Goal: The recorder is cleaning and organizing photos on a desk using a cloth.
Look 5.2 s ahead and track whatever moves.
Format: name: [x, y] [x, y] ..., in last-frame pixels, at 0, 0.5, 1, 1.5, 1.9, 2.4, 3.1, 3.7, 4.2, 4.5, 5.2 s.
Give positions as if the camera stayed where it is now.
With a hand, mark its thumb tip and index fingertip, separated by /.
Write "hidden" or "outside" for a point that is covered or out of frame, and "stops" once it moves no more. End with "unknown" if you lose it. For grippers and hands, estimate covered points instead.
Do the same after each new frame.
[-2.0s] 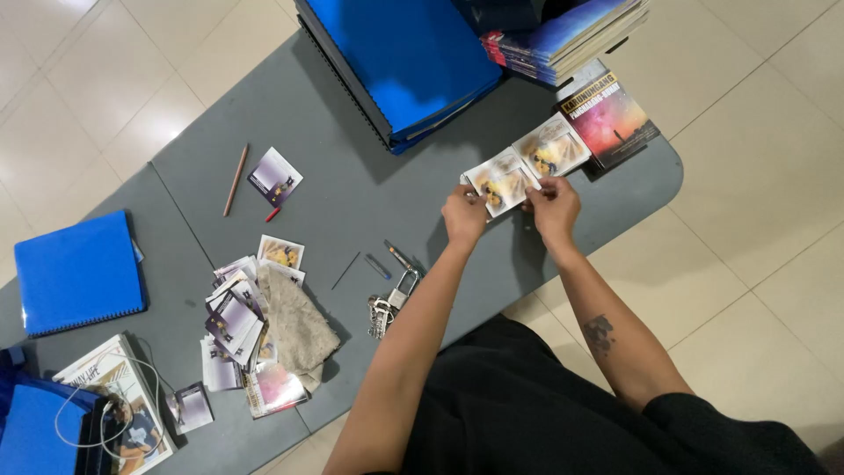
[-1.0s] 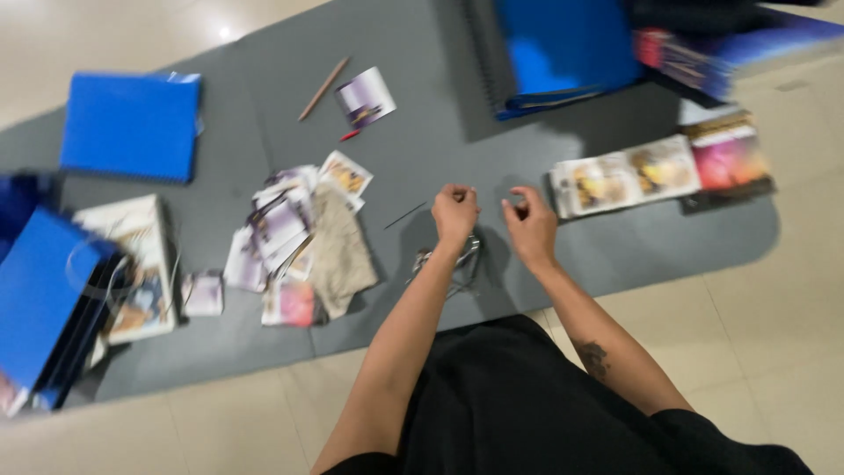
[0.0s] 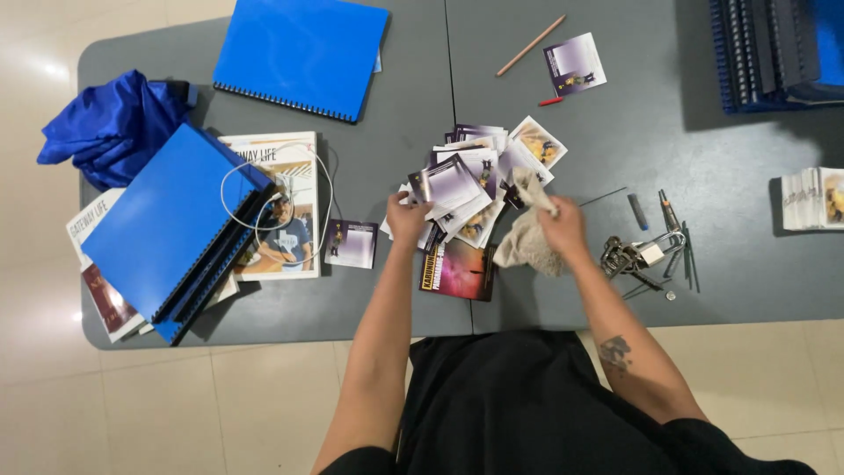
beige cloth: [530, 231] [482, 235] [532, 224] [514, 237] [516, 248] [531, 239] stops
yellow and purple photo card: [433, 186] [469, 196] [520, 211] [516, 200] [513, 191] [509, 181] [708, 197] [831, 213] [822, 211] [831, 200] [831, 200]
left hand: [432, 203]/[408, 195] [477, 215]/[486, 204] [521, 215]/[527, 198] [501, 192]/[497, 175] [488, 205]/[507, 192] [482, 159]/[498, 161] [664, 199]/[654, 200] [794, 213]/[781, 208] [795, 209]/[770, 208] [738, 180]/[723, 188] [447, 191]/[407, 197]
right hand: [539, 215]/[539, 205] [482, 209]/[486, 184] [543, 177]/[519, 190] [511, 208]/[514, 171] [514, 199]/[517, 194] [563, 180]/[531, 184] [720, 214]/[713, 217] outside/[835, 244] [842, 232]/[840, 247] [812, 192]/[806, 208] [509, 256]/[526, 188]

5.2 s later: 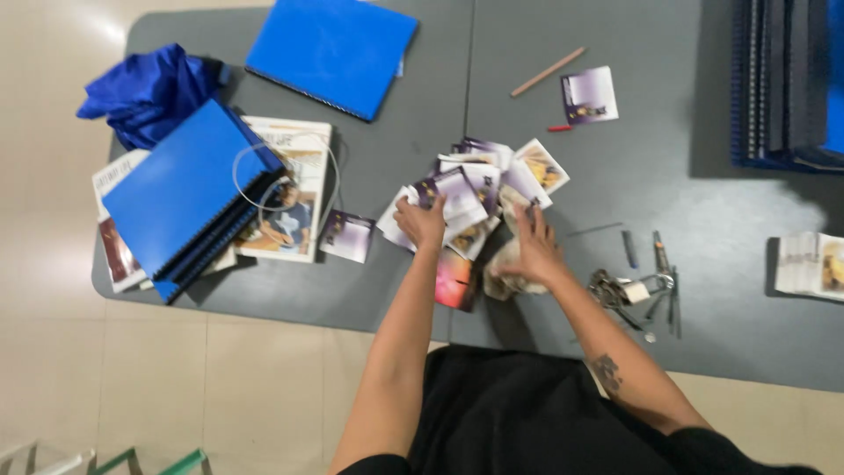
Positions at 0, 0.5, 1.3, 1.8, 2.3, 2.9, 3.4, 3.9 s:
beige cloth: [512, 257] [517, 230] [496, 249] [530, 276] [481, 275] [468, 290] [513, 243] [513, 243]
yellow and purple photo card: [446, 198] [429, 210] [486, 230] [489, 248] [474, 233] [490, 201] [505, 173] [630, 173]
left hand: [442, 196]/[402, 197] [421, 210]/[416, 198] [474, 229]/[498, 236] [482, 223]/[493, 239] [458, 219]/[490, 220] [443, 201]/[432, 199] [484, 167]/[484, 162] [596, 179]/[594, 168]
right hand: [493, 269]/[520, 202] [524, 219]/[534, 194] [505, 206]/[499, 190] [515, 227]/[505, 215] [470, 230]/[480, 196] [476, 237]/[480, 226] [542, 195]/[546, 191] [636, 209]/[646, 182]

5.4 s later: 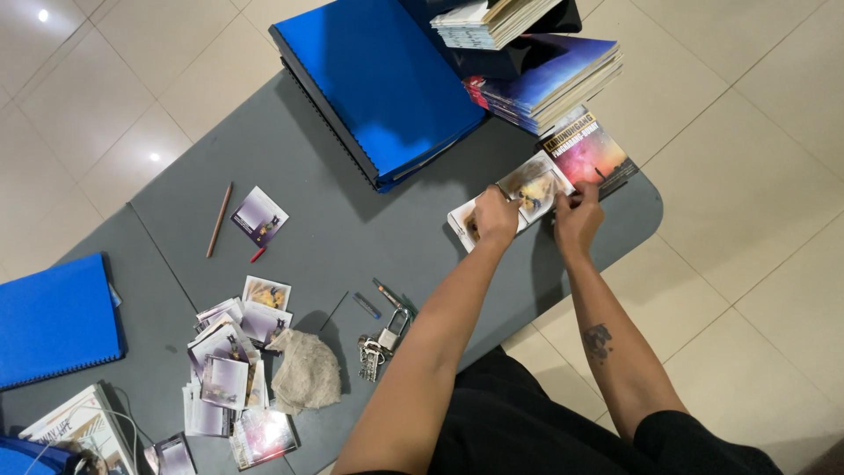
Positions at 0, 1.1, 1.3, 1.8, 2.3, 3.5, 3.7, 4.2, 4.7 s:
beige cloth: [306, 371] [306, 371] [292, 369] [311, 347] [219, 397] [265, 378] [221, 416] [224, 412] [248, 399]
yellow and purple photo card: [535, 186] [540, 165] stops
yellow and purple photo card: [224, 381] [224, 381] [215, 371] [176, 411] hidden [250, 413] [238, 417] [206, 426] [173, 436]
left hand: [520, 201]/[501, 196] [258, 358]/[214, 364] [269, 368]/[228, 364] [219, 390]/[213, 392] [243, 380]/[264, 355] [251, 382]/[248, 368] [192, 405]/[216, 363] [213, 391]/[236, 363] [150, 432]/[157, 384]
right hand: [561, 191]/[574, 185] [310, 382]/[289, 326] [311, 379]/[290, 332] [324, 345]/[325, 307] [232, 389]/[243, 347] [264, 388]/[266, 352] [234, 439]/[234, 398] [225, 422]/[230, 377] [260, 411]/[242, 362]

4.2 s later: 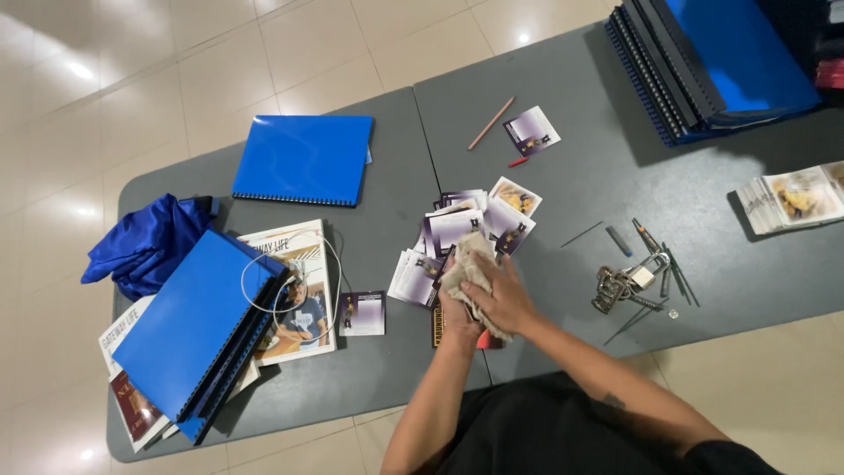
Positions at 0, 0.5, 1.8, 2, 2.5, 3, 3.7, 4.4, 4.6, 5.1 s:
beige cloth: [472, 274] [499, 273] [539, 268] [539, 268] [539, 268] [539, 268] [539, 268] [505, 258] [518, 271] [486, 255]
yellow and purple photo card: [459, 278] [429, 272] [674, 212] [700, 238] [760, 211] [765, 213] [778, 184] stops
yellow and purple photo card: hidden hidden [500, 256] [500, 256] [500, 256] [500, 256] [500, 256] [465, 252] [453, 263] [470, 243]
left hand: [445, 260]/[464, 248] [401, 262]/[405, 230] [656, 218]/[630, 196] [686, 222]/[678, 211] [732, 216]/[722, 213] [737, 219]/[728, 216] [678, 192]/[668, 198] [452, 268]/[431, 252] [445, 274]/[431, 261] [473, 254]/[480, 241]
right hand: [464, 286]/[472, 252] [491, 293]/[505, 238] [700, 217]/[696, 199] [721, 232]/[710, 210] [790, 224]/[793, 219] [794, 225]/[805, 218] [705, 203]/[715, 189] [505, 291]/[492, 253] [507, 269]/[510, 246] [489, 232]/[479, 228]

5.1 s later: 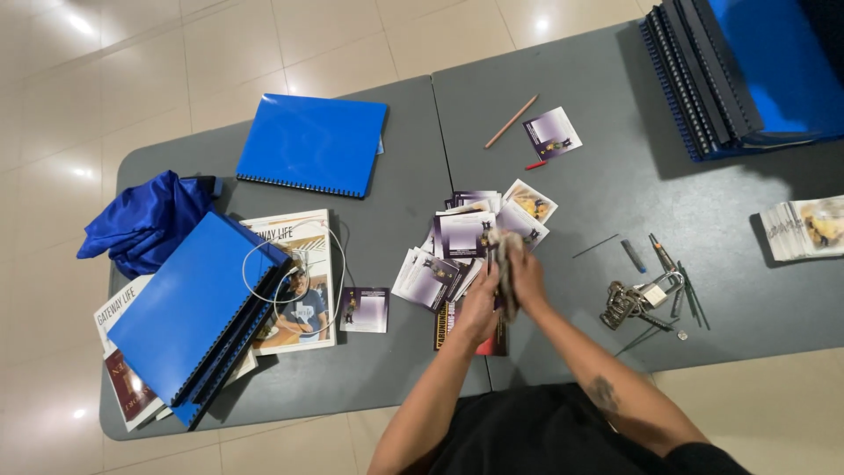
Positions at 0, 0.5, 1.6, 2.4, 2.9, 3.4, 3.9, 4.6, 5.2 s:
beige cloth: [505, 268] [543, 276] [526, 281] [548, 264] stops
yellow and purple photo card: [493, 261] [517, 268] [497, 291] [516, 207] [609, 211] [712, 200] [810, 212] [813, 216] outside
left hand: [490, 265]/[499, 251] [499, 257]/[481, 260] [506, 277]/[509, 267] [502, 205]/[505, 198] [568, 216]/[567, 206] [670, 206]/[661, 199] [771, 215]/[756, 199] [777, 221]/[759, 207] [735, 210]/[719, 194]
right hand: [509, 243]/[497, 236] [526, 247]/[524, 243] [510, 271]/[508, 260] [540, 232]/[532, 227] [630, 201]/[626, 196] [735, 216]/[732, 215] [837, 229]/[834, 229] outside [777, 206]/[783, 201]

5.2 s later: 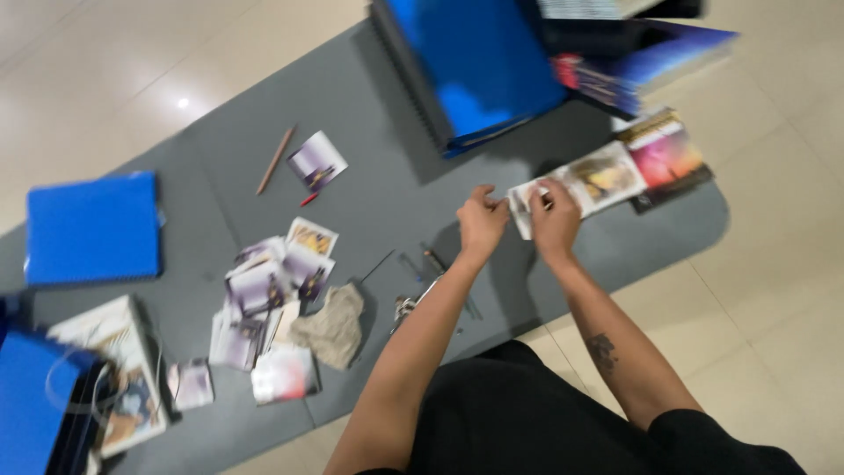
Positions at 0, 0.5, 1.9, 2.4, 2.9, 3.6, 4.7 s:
beige cloth: [331, 327] [331, 327] [285, 306] [296, 297] [310, 311] [298, 321] [322, 322]
yellow and purple photo card: hidden hidden [235, 308] [290, 307] [311, 331] [308, 306] [283, 290]
left hand: [504, 201]/[491, 187] [313, 266]/[303, 260] [213, 323]/[216, 286] [268, 311]/[302, 289] [293, 309]/[272, 292] [304, 308]/[301, 292] [253, 268]/[267, 278]
right hand: [534, 189]/[538, 182] [341, 282]/[341, 253] [315, 271]/[312, 266] [300, 282]/[307, 289] [317, 291]/[308, 282] [297, 323]/[295, 303] [298, 284]/[302, 279]

